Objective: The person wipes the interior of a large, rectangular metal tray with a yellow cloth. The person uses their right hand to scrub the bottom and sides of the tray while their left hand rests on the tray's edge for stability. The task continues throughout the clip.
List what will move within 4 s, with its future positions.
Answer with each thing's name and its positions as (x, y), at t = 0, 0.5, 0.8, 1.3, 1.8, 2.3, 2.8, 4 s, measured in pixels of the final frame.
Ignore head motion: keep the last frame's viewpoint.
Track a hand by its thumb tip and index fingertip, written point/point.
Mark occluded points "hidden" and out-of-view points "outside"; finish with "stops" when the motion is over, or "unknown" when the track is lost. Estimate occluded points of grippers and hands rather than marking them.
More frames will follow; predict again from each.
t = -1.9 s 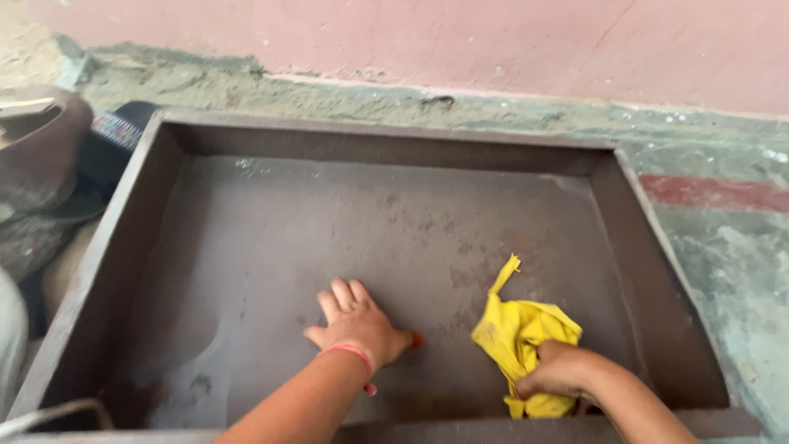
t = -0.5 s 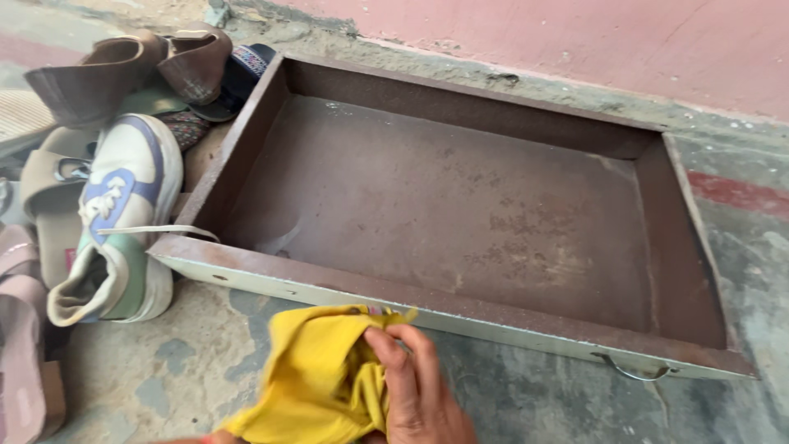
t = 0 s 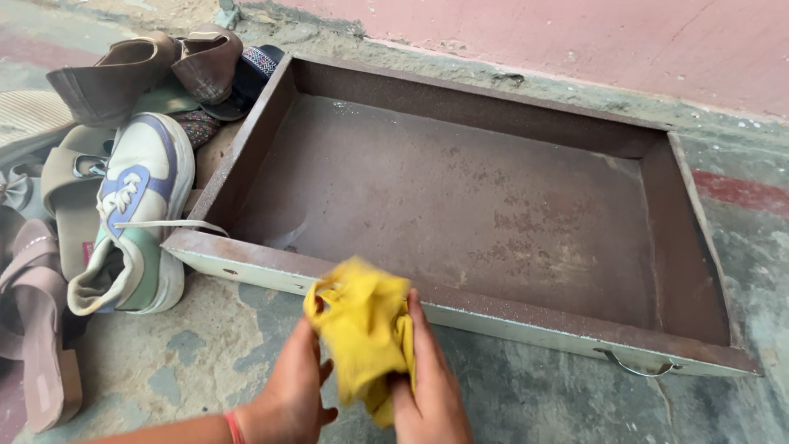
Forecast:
yellow cloth: (362, 335) (400, 334) (417, 313) (591, 277) (494, 277) (418, 239) (459, 221) (386, 351)
left hand: (330, 313)/(363, 317) (346, 292)/(378, 316) (358, 284)/(358, 263) (408, 230)/(374, 222) (407, 252)/(381, 271) (409, 276)/(404, 278) (425, 247)/(421, 253) (304, 307)/(307, 303)
right hand: (395, 362)/(402, 298) (381, 383)/(372, 341) (430, 340)/(421, 310) (577, 283)/(576, 261) (510, 301)/(513, 279) (416, 265)/(415, 261) (443, 233)/(438, 222) (462, 378)/(461, 356)

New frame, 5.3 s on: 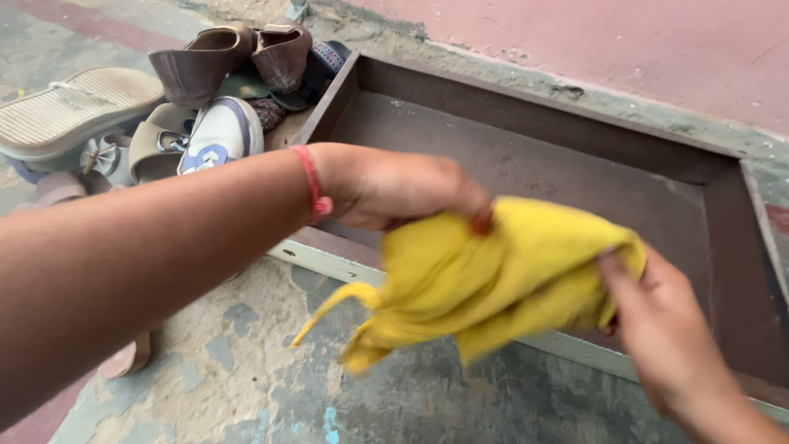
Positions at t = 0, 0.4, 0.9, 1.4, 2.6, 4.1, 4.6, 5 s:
yellow cloth: (493, 277) (632, 219) (529, 269) (434, 228) (410, 357) (476, 291) (443, 280) (558, 322)
left hand: (494, 229)/(495, 255) (494, 191)/(469, 155) (468, 315)/(457, 221) (465, 317)/(459, 223) (360, 328)/(379, 317) (429, 314)/(425, 221) (426, 314)/(415, 197) (424, 314)/(411, 201)
right hand: (589, 267)/(563, 252) (662, 191)/(659, 175) (542, 315)/(542, 289) (436, 278)/(424, 268) (483, 390)/(475, 329) (486, 299)/(487, 276) (455, 274)/(441, 293) (559, 309)/(555, 324)

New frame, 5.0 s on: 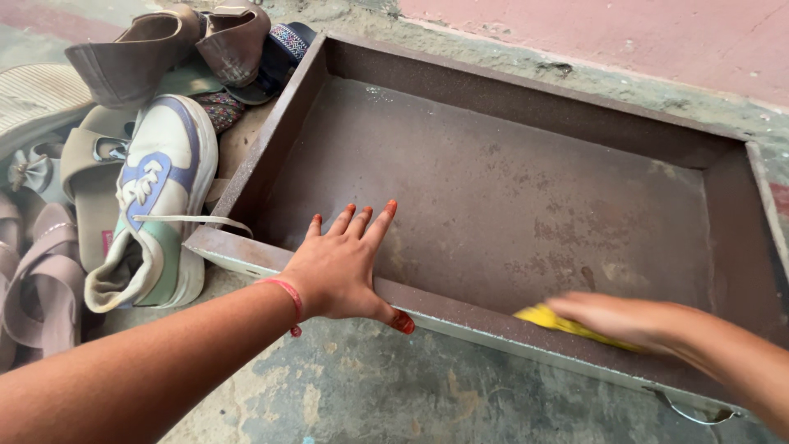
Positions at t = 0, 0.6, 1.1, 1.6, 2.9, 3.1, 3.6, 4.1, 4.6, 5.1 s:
yellow cloth: (557, 322) (593, 230) (500, 297) (400, 305) (303, 211) (332, 153) (417, 137) (316, 141) (377, 98) (535, 140)
left hand: (405, 334)/(387, 201) (406, 327)/(391, 204) (411, 327)/(410, 208) (414, 314)/(417, 199) (387, 257)/(406, 190) (396, 278)/(395, 190) (420, 297)/(392, 188) (386, 252)/(395, 198) (382, 246)/(385, 201) (421, 289)/(378, 194)
right hand: (558, 308)/(554, 322) (644, 225)/(636, 213) (550, 335)/(505, 313) (402, 302)/(373, 298) (302, 232)/(279, 209) (318, 186)/(300, 163) (415, 173)/(410, 140) (314, 186)/(297, 174) (368, 129)/(362, 109) (530, 164)/(534, 143)

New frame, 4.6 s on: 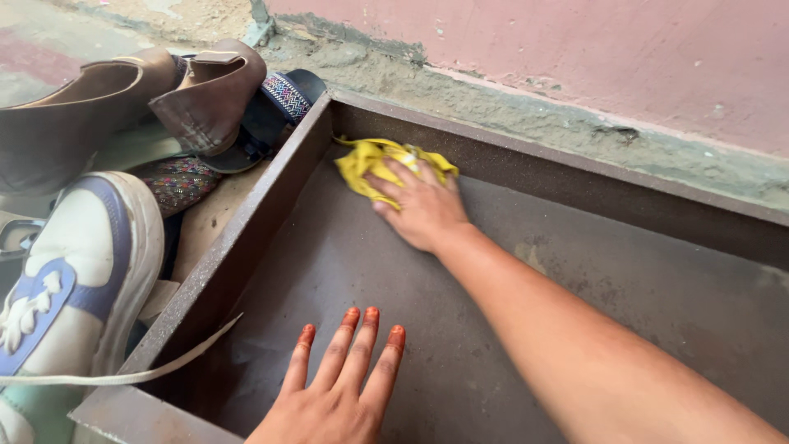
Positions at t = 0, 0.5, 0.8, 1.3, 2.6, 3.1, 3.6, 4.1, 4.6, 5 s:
yellow cloth: (388, 166) (590, 228) (568, 285) (392, 382) outside (562, 388) (569, 390) (527, 375) (441, 389) (437, 336)
left hand: (380, 396)/(388, 329) outside/(377, 334) outside/(381, 330) outside/(383, 328) outside/(396, 328) outside/(436, 351) outside/(457, 384) outside/(416, 338) outside/(385, 342) outside/(372, 322)
right hand: (375, 206)/(368, 178) (584, 259)/(588, 229) (573, 325)/(578, 279) (415, 427)/(393, 383) outside (612, 426)/(549, 394) (609, 416)/(554, 391) (562, 403)/(513, 366) (493, 431)/(441, 414) (478, 379)/(450, 337)

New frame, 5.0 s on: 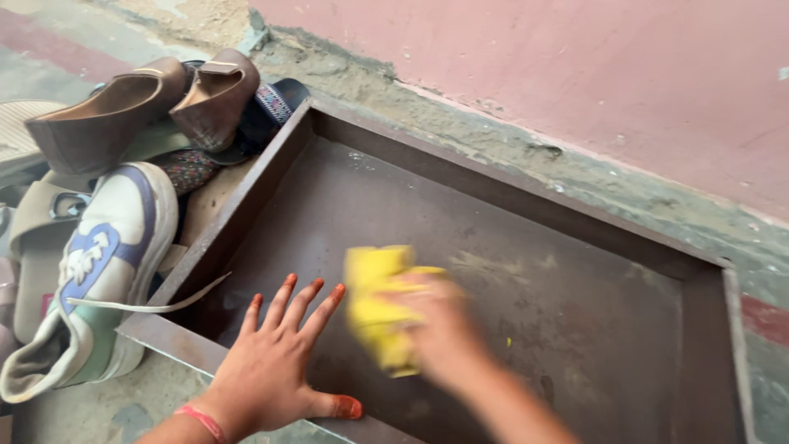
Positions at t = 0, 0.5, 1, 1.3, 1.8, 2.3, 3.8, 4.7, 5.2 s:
yellow cloth: (385, 306) (413, 261) (234, 295) (348, 200) (278, 272) (397, 199) (312, 299) (341, 323) (433, 315)
left hand: (357, 414)/(336, 286) (360, 413)/(329, 285) (311, 343)/(330, 278) (310, 336)/(329, 281) (345, 371)/(310, 247) (344, 363)/(300, 245) (340, 352)/(303, 247) (339, 352)/(304, 252) (334, 355)/(312, 257)
right hand: (412, 339)/(394, 306) (423, 296)/(406, 269) (267, 316)/(256, 304) (366, 223)/(347, 206) (282, 318)/(267, 277) (398, 219)/(393, 189) (310, 337)/(292, 314) (369, 349)/(353, 324) (449, 336)/(445, 308)

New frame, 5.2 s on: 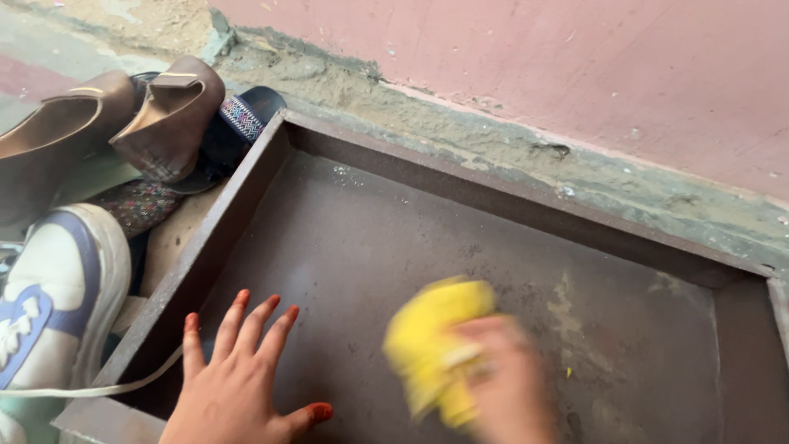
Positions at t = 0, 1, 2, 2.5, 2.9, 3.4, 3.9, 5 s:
yellow cloth: (439, 345) (320, 361) (391, 402) (361, 362) (461, 378) (358, 348) (357, 379) (376, 376)
left hand: (327, 411)/(287, 304) (308, 376)/(286, 304) (307, 401)/(300, 359) (301, 407)/(305, 327) (306, 388)/(294, 313) (305, 377)/(299, 379) (347, 323)/(351, 273) (299, 381)/(357, 273)
right hand: (460, 370)/(452, 338) (281, 415)/(260, 392) (399, 427)/(362, 413) (336, 390)/(329, 342) (461, 368)/(436, 341) (325, 443)/(304, 435) (385, 399)/(341, 370) outside/(291, 443)

